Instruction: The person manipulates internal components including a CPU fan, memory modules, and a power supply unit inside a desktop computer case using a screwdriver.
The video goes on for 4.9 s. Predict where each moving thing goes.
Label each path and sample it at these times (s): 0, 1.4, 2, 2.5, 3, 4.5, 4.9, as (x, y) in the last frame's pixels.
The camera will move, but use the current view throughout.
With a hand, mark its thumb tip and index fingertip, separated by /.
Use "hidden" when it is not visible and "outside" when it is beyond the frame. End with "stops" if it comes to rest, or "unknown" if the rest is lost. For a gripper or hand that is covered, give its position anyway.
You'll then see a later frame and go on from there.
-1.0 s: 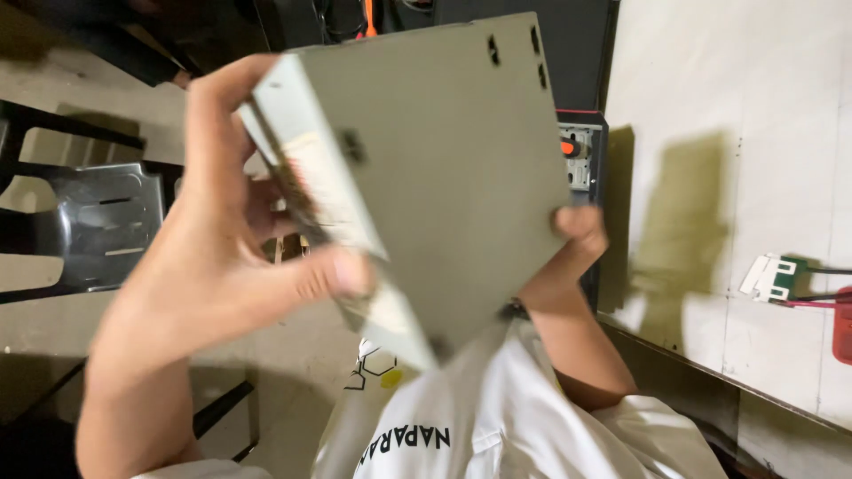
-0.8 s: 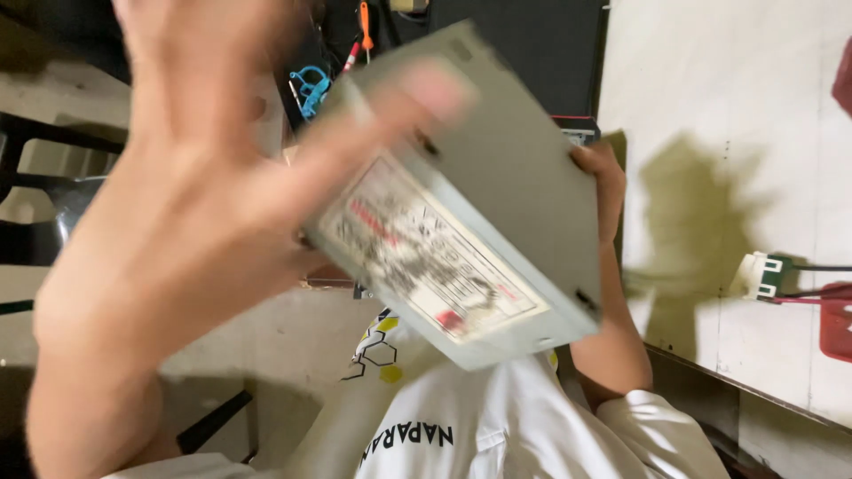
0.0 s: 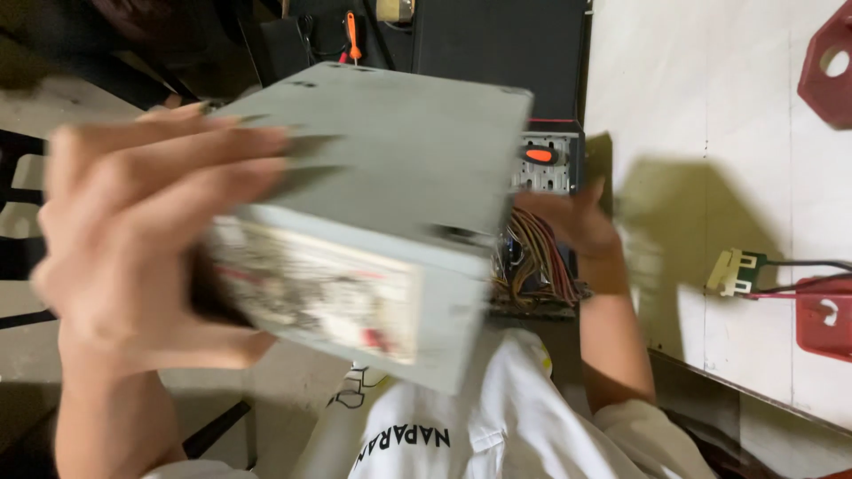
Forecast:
grey power supply unit: (366, 220) (385, 233) (380, 228) (391, 242) (390, 242) (377, 249) (378, 252)
multicolored power cable bundle: (535, 253) (523, 171) (507, 181) (493, 214) (493, 231) (462, 213) (467, 212)
left hand: (273, 277)/(267, 164) (397, 277)/(329, 233) (399, 271)/(328, 232) (407, 280)/(353, 245) (405, 276)/(353, 244) (398, 270)/(350, 256) (400, 277)/(351, 261)
right hand: (580, 159)/(533, 167) (523, 210)/(530, 214) (506, 228)/(516, 224) (504, 250)/(514, 275) (494, 268)/(495, 284) (454, 223)/(468, 233) (461, 233)/(475, 221)

